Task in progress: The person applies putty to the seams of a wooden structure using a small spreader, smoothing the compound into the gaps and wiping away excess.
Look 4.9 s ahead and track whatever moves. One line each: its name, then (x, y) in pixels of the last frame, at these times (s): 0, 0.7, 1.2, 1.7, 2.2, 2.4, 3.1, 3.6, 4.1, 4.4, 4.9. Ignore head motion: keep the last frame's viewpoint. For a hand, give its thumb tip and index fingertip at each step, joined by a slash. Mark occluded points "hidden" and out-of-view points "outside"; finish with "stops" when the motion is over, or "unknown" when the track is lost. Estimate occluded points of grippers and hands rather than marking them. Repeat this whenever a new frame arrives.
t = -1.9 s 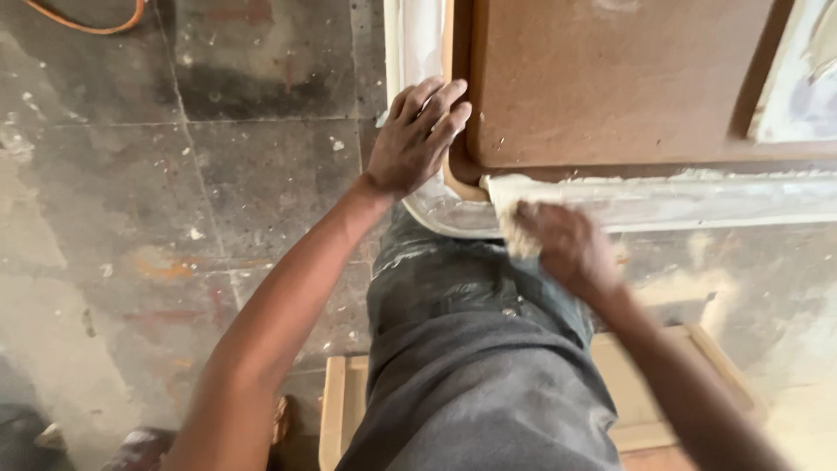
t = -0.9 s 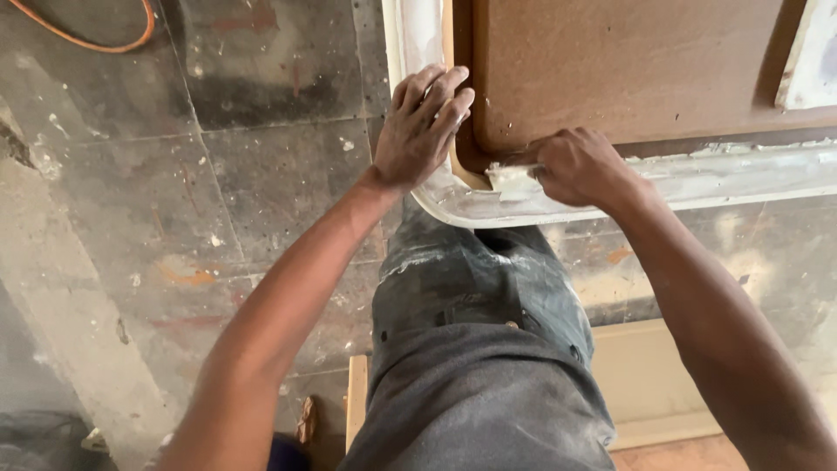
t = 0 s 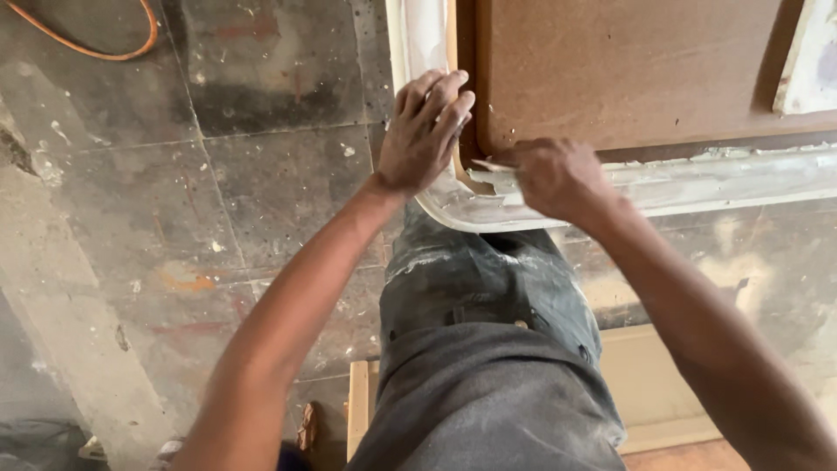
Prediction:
small flat metal putty spreader: (501, 166) (490, 179) (492, 170) (489, 226) (455, 193) (475, 197) (490, 165) (529, 162) (690, 135) outside outside
left hand: (470, 114)/(470, 91) (466, 114)/(467, 91) (464, 115)/(465, 90) (465, 109)/(462, 82) (445, 98)/(444, 76) (429, 96)/(429, 76) (441, 99)/(438, 75) (446, 100)/(445, 77) (473, 95)/(481, 62) (605, 86)/(628, 38) (618, 69)/(617, 40)
right hand: (534, 165)/(525, 173) (524, 198)/(494, 186) (522, 165)/(489, 157) (508, 240)/(483, 212) (473, 210)/(464, 187) (502, 203)/(488, 201) (523, 164)/(494, 153) (558, 161)/(541, 162) (710, 152)/(712, 130) outside outside

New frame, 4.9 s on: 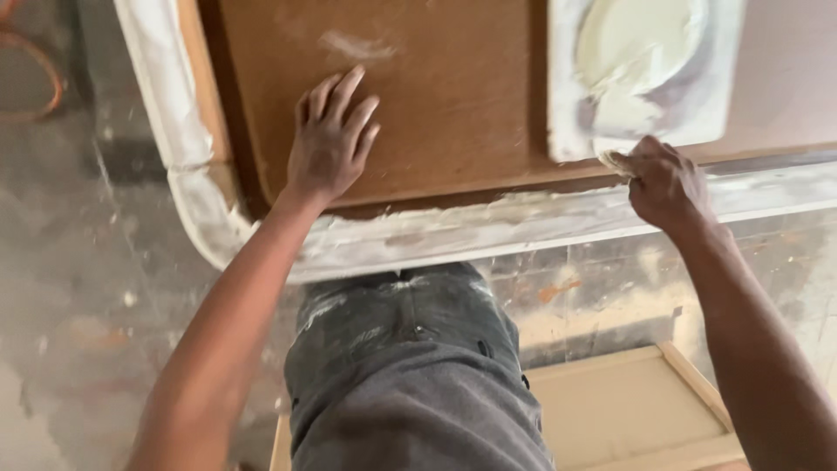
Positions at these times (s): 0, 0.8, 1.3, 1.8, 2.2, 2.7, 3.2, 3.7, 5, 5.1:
small flat metal putty spreader: (617, 162) (728, 139) (603, 104) (553, 120) (411, 91) (409, 67) (340, 60) (283, 94) (362, 120) (378, 121)
left hand: (376, 130)/(371, 104) (439, 110)/(432, 107) (581, 131)/(574, 122) (519, 135)/(526, 133) (369, 96)/(385, 97) (367, 58)/(357, 62) (355, 31)/(376, 31) (314, 59)/(346, 72) (389, 78)/(407, 98) (399, 88)/(415, 105)
right hand: (648, 171)/(619, 155) (734, 141)/(747, 135) (712, 157)/(702, 159) (703, 170)/(706, 176) (582, 215)/(599, 220) (382, 219)/(417, 225) (299, 246)/(329, 228) (225, 172)/(310, 149) (294, 202)/(381, 203) (324, 215)/(403, 213)

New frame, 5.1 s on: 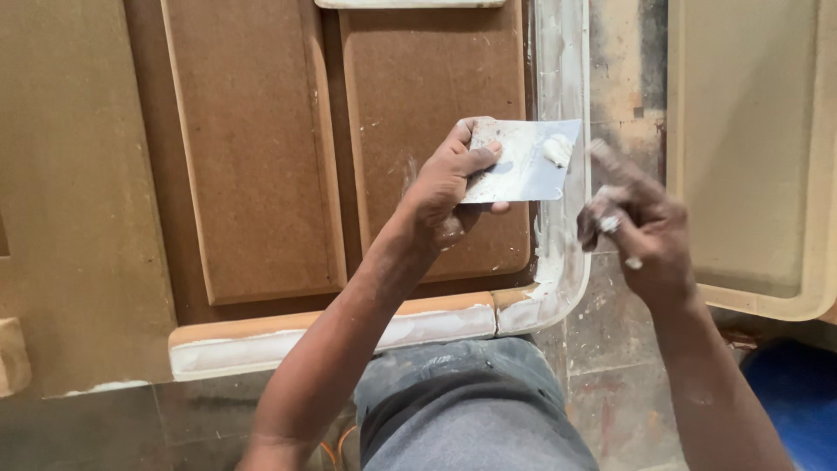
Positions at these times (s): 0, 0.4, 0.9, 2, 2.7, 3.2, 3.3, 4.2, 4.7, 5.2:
small flat metal putty spreader: (518, 161) (486, 107) (469, 42) outside (472, 107) (504, 186) (515, 199) (541, 5) outside outside
left hand: (497, 143)/(503, 131) (463, 87)/(467, 75) (447, 16)/(449, 5) outside (449, 86)/(447, 67) (483, 164)/(481, 145) (494, 175)/(493, 157) outside outside outside
right hand: (591, 209)/(597, 144) (526, 175)/(527, 122) outside outside (573, 107)/(540, 85) (579, 274)/(554, 246) (587, 268)/(581, 220) outside outside outside

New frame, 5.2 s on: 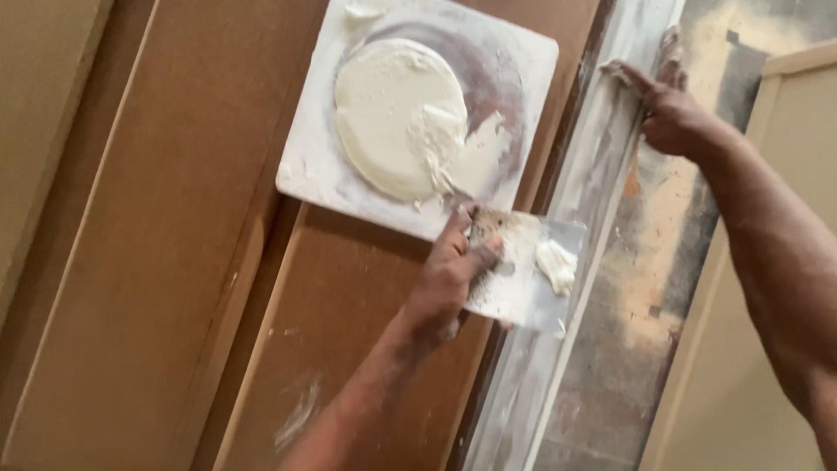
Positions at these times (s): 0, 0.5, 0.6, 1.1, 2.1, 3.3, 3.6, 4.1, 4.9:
small flat metal putty spreader: (523, 270) (473, 385) (451, 416) outside outside (406, 237) (405, 219) (314, 272) outside
left hand: (499, 237)/(504, 211) (447, 354)/(454, 326) (426, 384)/(432, 354) outside outside (384, 205)/(404, 177) (387, 179)/(405, 152) (299, 241)/(321, 206) outside
right hand: (660, 127)/(613, 58) (594, 294)/(553, 239) (573, 328)/(541, 279) outside outside (617, 73)/(615, 34) (609, 30)/(615, 7) (532, 284)/(542, 258) outside

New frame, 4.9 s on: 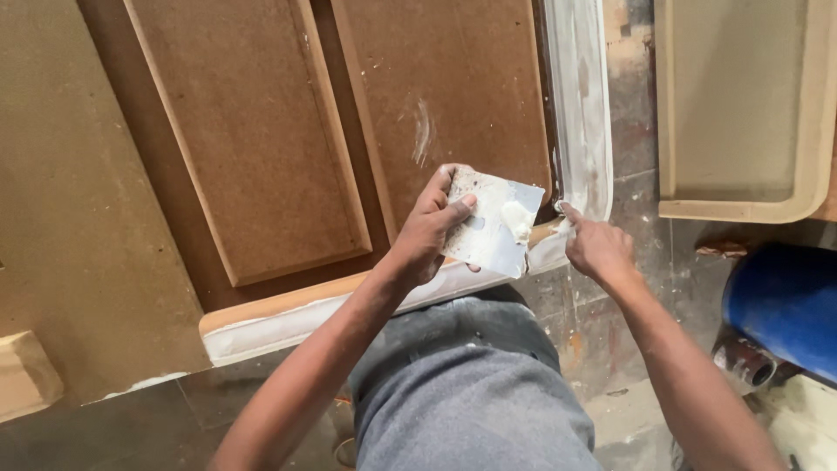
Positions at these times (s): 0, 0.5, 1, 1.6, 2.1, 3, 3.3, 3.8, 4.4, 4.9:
small flat metal putty spreader: (492, 221) (507, 218) (532, 197) (559, 182) (559, 200) (530, 199) (528, 201) (547, 150) (544, 162) (564, 201)
left hand: (472, 195)/(475, 175) (495, 193)/(498, 171) (520, 172)/(522, 152) (541, 156)/(542, 132) (543, 170)/(547, 147) (516, 173)/(519, 154) (517, 173)/(520, 156) (531, 123)/(535, 103) (529, 134)/(530, 112) (549, 174)/(554, 155)
right hand: (578, 243)/(565, 206) (598, 249)/(591, 213) (558, 243)/(586, 201) (594, 215)/(571, 201) (552, 271)/(560, 231) (559, 264)/(548, 227) (544, 249)/(569, 214) (568, 197)/(591, 168) (590, 238)/(568, 205) (549, 276)/(553, 253)

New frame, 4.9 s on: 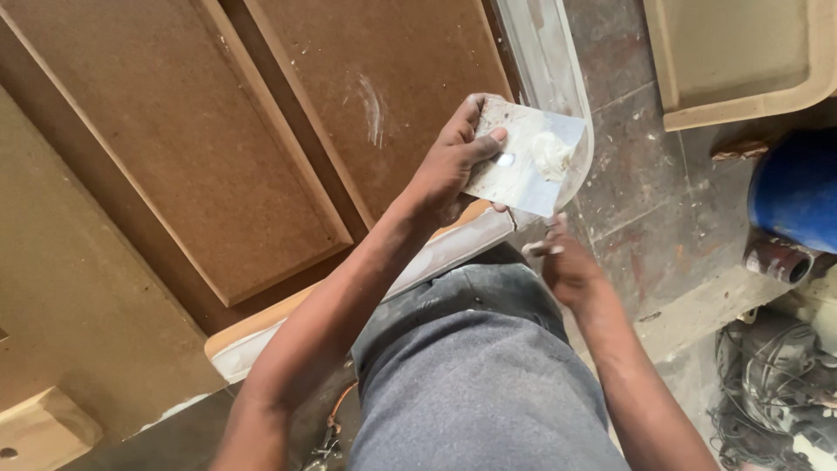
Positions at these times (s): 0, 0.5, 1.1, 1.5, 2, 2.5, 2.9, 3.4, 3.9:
small flat metal putty spreader: (526, 156) (535, 117) (507, 165) (490, 166) (487, 167) (497, 161) (481, 163) (486, 150) (463, 143)
left hand: (503, 131)/(505, 108) (509, 100)/(512, 71) (486, 141)/(487, 116) (469, 142)/(470, 119) (469, 144)/(471, 124) (478, 139)/(480, 121) (464, 142)/(466, 125) (467, 124)/(468, 103) (444, 120)/(439, 100)
right hand: (540, 229)/(543, 203) (567, 185)/(565, 149) (551, 206)/(546, 177) (543, 223)/(544, 175) (569, 216)/(546, 167) (568, 201)/(540, 163) (510, 231)/(510, 192) (506, 198)/(535, 145) (496, 233)/(490, 178)

